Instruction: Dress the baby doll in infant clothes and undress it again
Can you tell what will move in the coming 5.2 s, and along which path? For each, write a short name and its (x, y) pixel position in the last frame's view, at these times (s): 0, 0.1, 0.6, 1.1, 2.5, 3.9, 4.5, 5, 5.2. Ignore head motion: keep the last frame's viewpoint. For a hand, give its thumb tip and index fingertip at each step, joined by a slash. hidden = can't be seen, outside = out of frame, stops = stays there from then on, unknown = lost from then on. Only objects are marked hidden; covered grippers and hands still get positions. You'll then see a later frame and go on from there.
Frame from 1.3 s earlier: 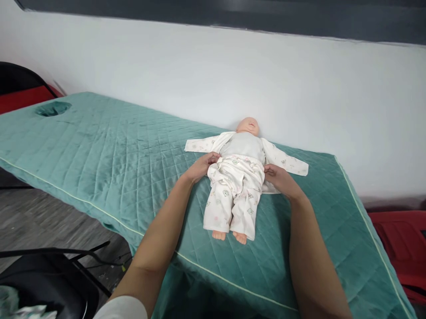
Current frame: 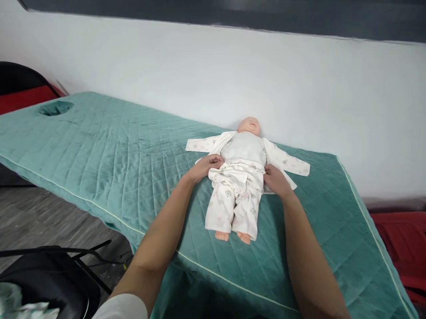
left hand: (225, 164)/(223, 165) (225, 167)/(223, 165) (226, 168)/(222, 168) (218, 157)/(214, 160) unknown
right hand: (261, 175)/(262, 174) (261, 175)/(262, 174) (260, 176)/(260, 173) (263, 170)/(265, 173) (259, 168)/(259, 163) (261, 171)/(258, 163) (263, 171)/(261, 166) (264, 168)/(265, 164) (264, 168)/(266, 165)

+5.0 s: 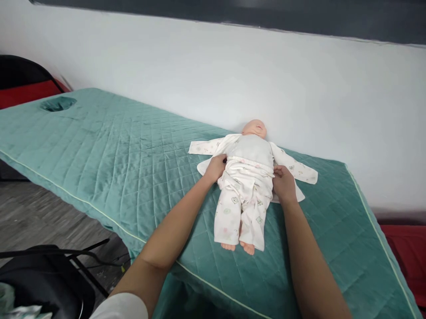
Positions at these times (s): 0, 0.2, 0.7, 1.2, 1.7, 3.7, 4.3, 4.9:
left hand: (228, 164)/(230, 165) (228, 164)/(230, 165) (227, 159)/(227, 158) (241, 166)/(242, 161) (242, 160)/(238, 161) (226, 161)/(231, 156) (227, 164)/(229, 157) (224, 159)/(228, 157)
right hand: (270, 175)/(271, 170) (270, 174)/(272, 171) (272, 173)/(274, 169) (266, 169)/(268, 169) (260, 168)/(264, 172) (264, 166)/(266, 165) (267, 166)/(267, 168) unknown

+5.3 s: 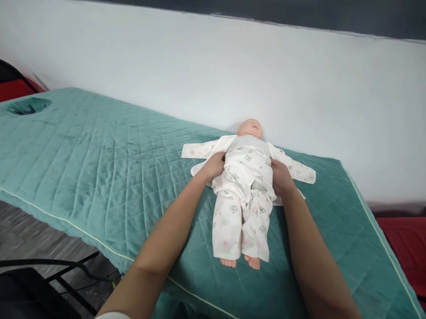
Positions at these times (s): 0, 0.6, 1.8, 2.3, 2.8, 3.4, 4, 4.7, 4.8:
left hand: (227, 164)/(232, 162) (237, 165)/(238, 153) (236, 158)/(239, 159) (237, 153)/(240, 156) unknown
right hand: (262, 167)/(259, 164) (265, 163)/(263, 158) (261, 168)/(259, 159) (264, 163)/(261, 157) (268, 164)/(267, 161) (255, 158)/(259, 156) (254, 141)/(257, 144) (260, 144)/(262, 148) (260, 142)/(261, 146)

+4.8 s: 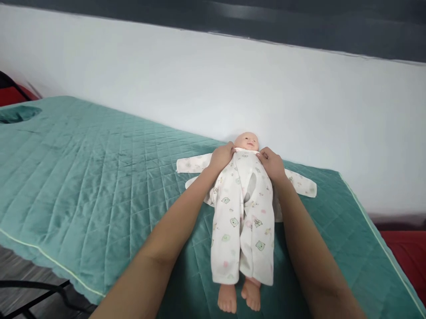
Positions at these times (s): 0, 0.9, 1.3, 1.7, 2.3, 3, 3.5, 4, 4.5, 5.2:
white patterned baby pants: (244, 207) (242, 200) (244, 206) (244, 209) (247, 215) (248, 222) (247, 214) (246, 219) (248, 225) (248, 216)
left hand: (234, 150)/(232, 150) (227, 161)/(231, 154) (221, 198)/(230, 189) (264, 295)/(272, 274) (263, 287)/(267, 286) (249, 306)/(256, 304) (217, 280)/(227, 267) (215, 302)/(220, 298) (207, 318)/(212, 313) (246, 307)/(261, 292)
right hand: (259, 155)/(260, 159) (268, 168)/(260, 161) (274, 217)/(273, 198) (267, 283)/(268, 258) (286, 306)/(269, 287) (290, 313)/(282, 303) (251, 307)/(238, 287) (246, 288)/(236, 283) outside (270, 299)/(268, 281)

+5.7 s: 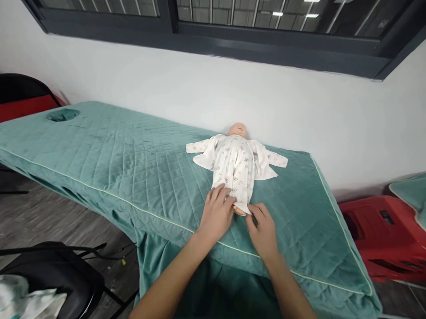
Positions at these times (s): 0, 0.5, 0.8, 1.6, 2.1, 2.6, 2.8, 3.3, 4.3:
left hand: (231, 205)/(236, 201) (227, 215)/(234, 211) (212, 216)/(218, 205) (207, 216)/(211, 215) (217, 149)/(221, 147) (225, 141)/(224, 143) (224, 140)/(223, 143) (223, 136)/(224, 137) (218, 148)/(221, 143)
right hand: (251, 213)/(243, 209) (250, 221)/(244, 215) (248, 220)/(243, 214) (230, 214)/(225, 213) (241, 151)/(242, 150) (243, 139)/(245, 142) (243, 143)/(246, 145) (244, 138)/(248, 143) (250, 151)/(248, 153)

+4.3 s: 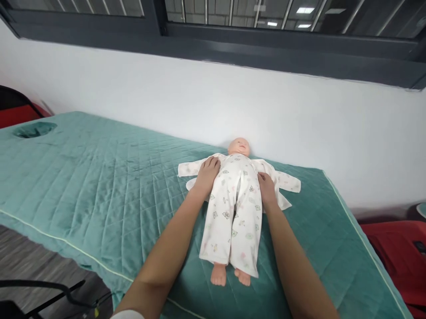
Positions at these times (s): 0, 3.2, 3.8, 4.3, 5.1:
white baby wrap shirt: (206, 163) (208, 163) (207, 163) (209, 164) (211, 172)
right hand: (258, 175)/(255, 175) (258, 172)/(254, 172) (256, 173)/(253, 176) (256, 171)/(252, 172) (275, 194)/(282, 192)

